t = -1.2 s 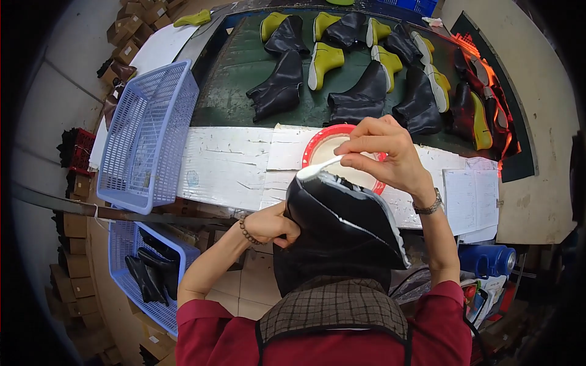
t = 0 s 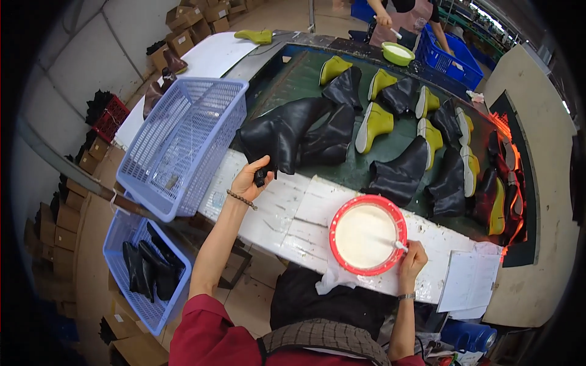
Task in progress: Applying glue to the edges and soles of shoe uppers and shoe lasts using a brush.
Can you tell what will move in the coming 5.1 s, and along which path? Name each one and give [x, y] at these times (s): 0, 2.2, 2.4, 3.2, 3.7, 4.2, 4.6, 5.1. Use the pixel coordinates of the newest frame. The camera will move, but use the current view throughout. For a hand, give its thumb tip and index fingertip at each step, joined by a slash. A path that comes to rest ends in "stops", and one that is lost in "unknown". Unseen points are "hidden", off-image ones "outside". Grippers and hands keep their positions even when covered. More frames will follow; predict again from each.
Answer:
black leather boot upper: [279, 133] [321, 126] stops
black leather boot upper: [137, 270] [329, 288] [350, 282] [302, 271] [301, 256] [302, 232] [318, 232] [313, 193]
white and purple glue brush: [396, 243] [371, 244] [385, 228] [382, 238] [386, 243] [387, 243] [389, 220] [381, 239]
left hand: [268, 156]/[272, 158] [281, 309]/[318, 285] [334, 313]/[348, 262] [307, 261]/[314, 261] [299, 252]/[307, 252] [290, 240]/[301, 225] [302, 234]/[313, 219] [302, 215]/[305, 191]
right hand: [414, 242]/[407, 247] [352, 251]/[365, 251] [368, 238]/[375, 243] [394, 244]/[395, 235] [389, 249]/[390, 242] [393, 243]/[395, 238] [396, 232]/[401, 222] [384, 244]/[389, 235]

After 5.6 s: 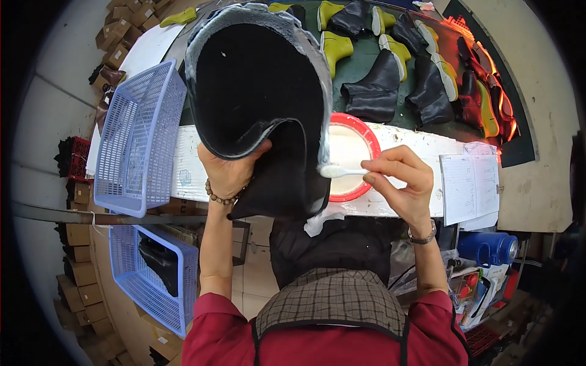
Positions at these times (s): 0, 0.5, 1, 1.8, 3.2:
black leather boot upper: [266, 114] [266, 127] [267, 199] [285, 207] [239, 110]
white and purple glue brush: [353, 171] [347, 165] [340, 150] [322, 149] [313, 178]
left hand: [267, 143]/[251, 125] [254, 125]/[240, 91] [245, 176]/[241, 141] [274, 189]/[274, 163] [242, 127]/[200, 95]
right hand: [365, 177]/[366, 163] [362, 174]/[361, 164] [360, 149]/[356, 139] [338, 147]/[333, 139] [332, 184]/[327, 180]

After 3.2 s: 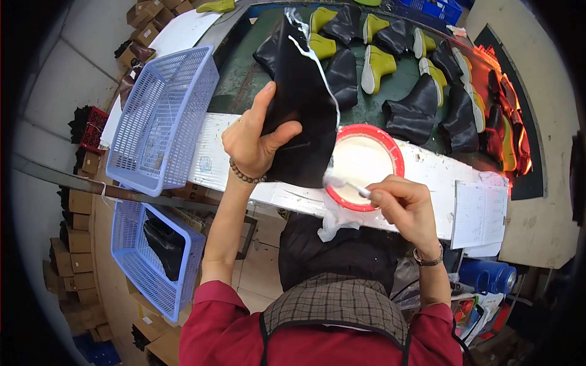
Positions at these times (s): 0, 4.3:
black leather boot upper: [302, 110] [440, 123]
white and purple glue brush: [355, 188] [478, 216]
blue thermos bottle: [483, 276] [489, 247]
blue thermos lid with steel top: [508, 279] [534, 233]
right hand: [373, 197]/[368, 192] [502, 281]/[501, 297]

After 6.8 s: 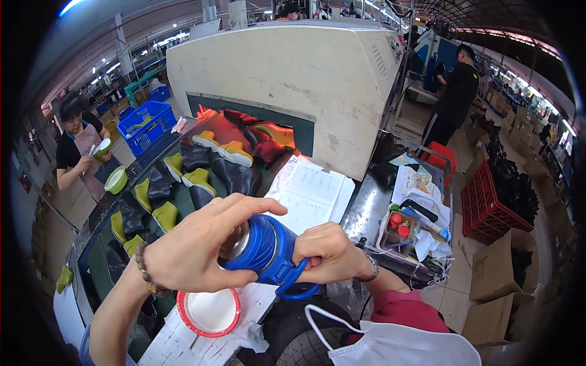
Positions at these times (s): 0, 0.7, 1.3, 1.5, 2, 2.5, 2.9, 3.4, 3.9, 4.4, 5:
blue thermos bottle: [282, 256] [267, 246] [317, 229] [344, 232] [354, 238] [369, 244] [369, 242] [384, 229] [395, 226] [389, 222] [308, 253]
blue thermos lid with steel top: [244, 242] [229, 230] [228, 230] [227, 221] [191, 211] [186, 205] [171, 201] [173, 191] [160, 184] [203, 191] [227, 246]
left hand: [262, 283]/[269, 211] [258, 258]/[225, 210] [178, 219]/[228, 202] [177, 212]/[229, 187] [131, 214]/[177, 163] [122, 213]/[160, 159] [106, 206]/[151, 143] [102, 200]/[139, 129] [94, 192]/[147, 114] [128, 192]/[191, 134] [267, 292]/[214, 182]
right hand: [288, 277]/[303, 267] [269, 277]/[282, 265] [332, 270]/[348, 268] [355, 285]/[368, 282] [459, 285]/[468, 298] [454, 282]/[481, 282] [475, 294]/[485, 274] [514, 294]/[489, 260] [530, 292]/[509, 263] [493, 321]/[484, 303] [341, 294]/[352, 276]

